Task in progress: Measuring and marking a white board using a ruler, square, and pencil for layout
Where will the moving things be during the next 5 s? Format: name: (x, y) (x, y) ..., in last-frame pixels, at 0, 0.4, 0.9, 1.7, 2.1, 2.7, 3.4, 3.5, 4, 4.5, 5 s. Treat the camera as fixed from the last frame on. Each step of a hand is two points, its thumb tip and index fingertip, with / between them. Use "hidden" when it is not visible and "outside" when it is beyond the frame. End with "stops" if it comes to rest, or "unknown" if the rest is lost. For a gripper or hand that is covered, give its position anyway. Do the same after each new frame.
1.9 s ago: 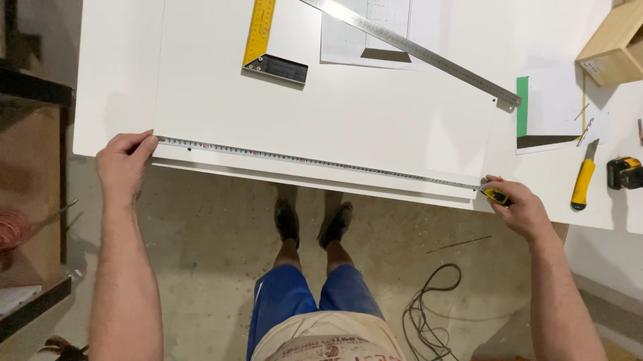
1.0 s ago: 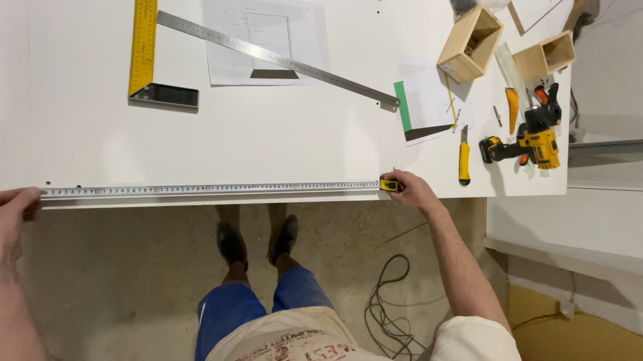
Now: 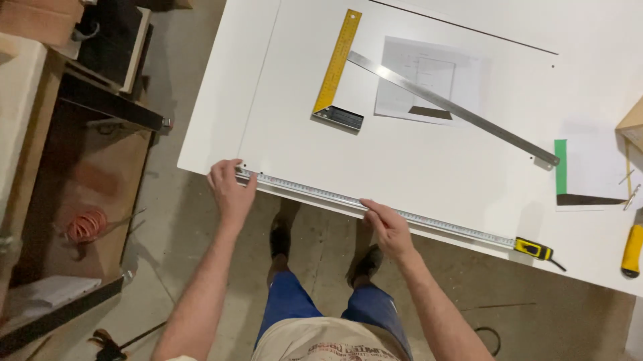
yellow and black tape measure: (532, 249) (487, 220) (425, 179) (412, 176) (412, 176) (426, 182) (497, 205) (499, 206) (495, 202) stops
red pencil: (370, 209) (316, 179) (306, 179) (305, 177) (305, 178) (342, 171) (392, 189) (387, 191) (373, 194) stops
left hand: (254, 178)/(243, 166) (273, 185)/(279, 177) (280, 177)/(279, 175) (281, 175)/(279, 176) (281, 175)/(279, 175) (283, 177)/(281, 178) (351, 192)/(348, 192) (355, 192)/(352, 193) stops
right hand: (371, 212)/(363, 201) (304, 179)/(301, 177) (297, 179)/(295, 174) (296, 177)/(294, 174) (295, 177)/(294, 174) (330, 172)/(329, 169) (379, 190)/(378, 187) (376, 191)/(374, 188) (363, 194)/(361, 193) stops

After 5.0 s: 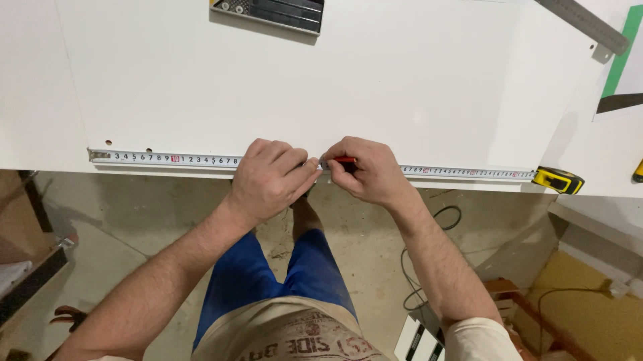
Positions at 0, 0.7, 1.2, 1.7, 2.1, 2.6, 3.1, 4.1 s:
yellow and black tape measure: (558, 180) (558, 182) (568, 187) (600, 206) (592, 202) (586, 195) (612, 205) hidden
red pencil: (344, 160) (343, 159) (362, 144) (495, 132) (489, 131) (496, 130) (519, 102) hidden
left hand: (318, 162)/(310, 167) (316, 162)/(310, 165) (319, 165)/(312, 166) (327, 171)/(320, 173) (369, 175)/(364, 176) (408, 175)/(402, 178) (431, 182)/(418, 186) (428, 179)/(421, 182)
right hand: (328, 161)/(326, 159) (328, 162)/(325, 158) (343, 148)/(340, 143) (477, 134)/(476, 131) (472, 134)/(471, 129) (477, 135)/(473, 133) (511, 94)/(501, 85) outside

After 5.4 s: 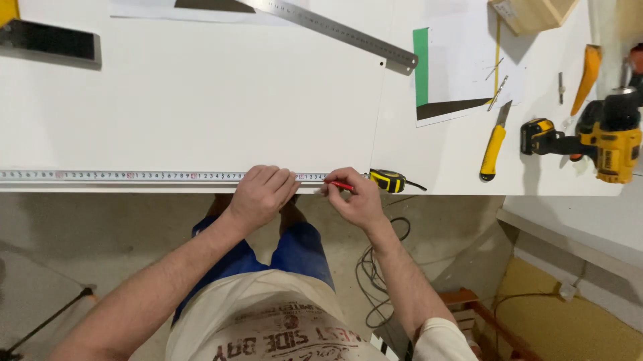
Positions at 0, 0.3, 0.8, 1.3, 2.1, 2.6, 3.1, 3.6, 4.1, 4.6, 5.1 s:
yellow and black tape measure: (387, 180) (389, 179) (379, 176) (386, 179) (374, 169) hidden hidden hidden hidden hidden hidden
red pencil: (340, 185) (351, 178) (392, 163) (400, 175) (365, 165) (356, 166) stops
left hand: (297, 181)/(292, 178) (313, 178)/(310, 176) (315, 177)/(311, 175) (318, 178)/(314, 176) (339, 174)/(334, 174) stops
right hand: (327, 186)/(326, 179) (339, 177)/(337, 174) (368, 178)/(375, 165) (372, 180)/(387, 166) (356, 170)/(352, 167) (349, 171)/(352, 170) stops

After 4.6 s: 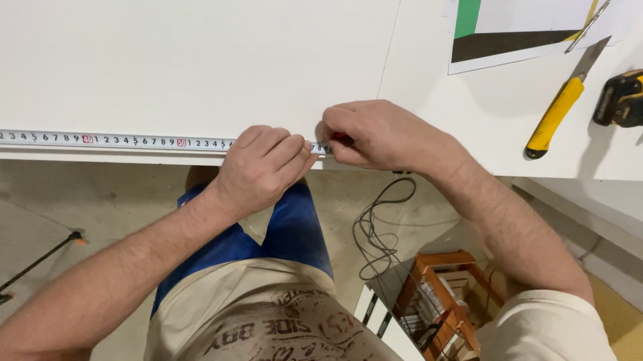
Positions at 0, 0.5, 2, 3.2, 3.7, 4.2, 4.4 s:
yellow and black tape measure: hidden hidden (382, 151) (325, 143) (468, 93) (450, 119) (450, 119)
red pencil: (340, 136) (342, 137) (397, 133) hidden (521, 82) (298, 71) (107, 119)
left hand: (314, 148)/(307, 150) (314, 149)/(307, 149) (308, 156)/(300, 155) (241, 173)/(275, 134) (74, 92)/(72, 69) outside outside
right hand: (330, 142)/(334, 143) (330, 146)/(336, 144) (375, 175)/(380, 142) (305, 168)/(328, 147) (449, 101)/(490, 83) (262, 103)/(270, 77) (86, 152)/(85, 125)

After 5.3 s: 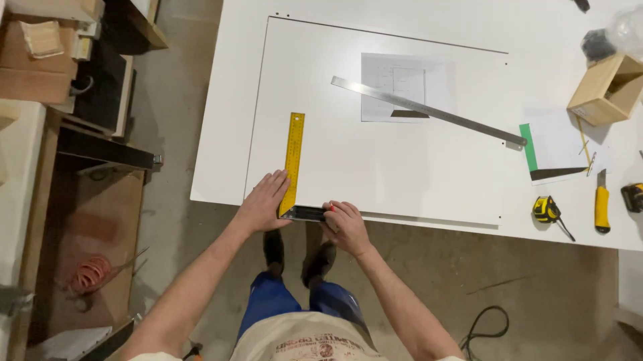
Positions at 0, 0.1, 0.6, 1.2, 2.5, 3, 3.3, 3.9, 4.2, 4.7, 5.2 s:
red pencil: (331, 207) (330, 204) (337, 207) (338, 206) (313, 192) (305, 194) (305, 193) (304, 193) (304, 194) (305, 194) (313, 191)
yellow try square with black handle: (291, 172) (289, 165) (286, 157) (288, 149) (284, 141) stops
left hand: (291, 224)/(291, 180) (294, 224)/(293, 177) (281, 224)/(251, 183) (296, 221)/(296, 170) stops
right hand: (320, 224)/(323, 214) (318, 221)/(323, 211) (321, 221)/(327, 213) (321, 218)/(327, 210) (311, 193)/(308, 190) (300, 196)/(303, 194) (300, 194)/(303, 192) (299, 194)/(302, 193) (299, 195)/(303, 193) (300, 196)/(304, 194) (307, 209)/(306, 193)

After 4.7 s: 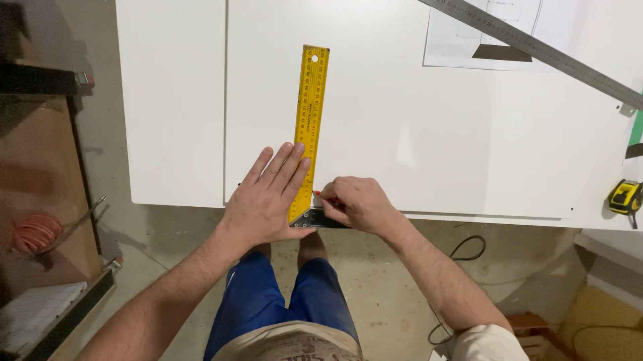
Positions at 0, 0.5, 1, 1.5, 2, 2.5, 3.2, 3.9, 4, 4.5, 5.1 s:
red pencil: (328, 198) (342, 196) (346, 189) (347, 188) (350, 187) (333, 199) (331, 201) (343, 59) (343, 63) (340, 184) (333, 203)
left hand: (317, 232)/(311, 159) (316, 233)/(311, 160) (320, 240)/(312, 162) (306, 201)/(317, 114) (304, 203)/(315, 115) (303, 198)/(314, 114) (304, 199)/(316, 113) (301, 198)/(314, 115) (302, 199)/(315, 115) (300, 198)/(313, 115) (304, 193)/(316, 109)
right hand: (320, 201)/(325, 197) (334, 228)/(330, 200) (333, 228)/(338, 195) (335, 228)/(341, 195) (345, 215)/(342, 192) (326, 201)/(323, 193) (321, 200)/(321, 194) (336, 60)/(336, 52) (335, 67)/(336, 59) (328, 184)/(327, 177) (328, 199)/(328, 197)

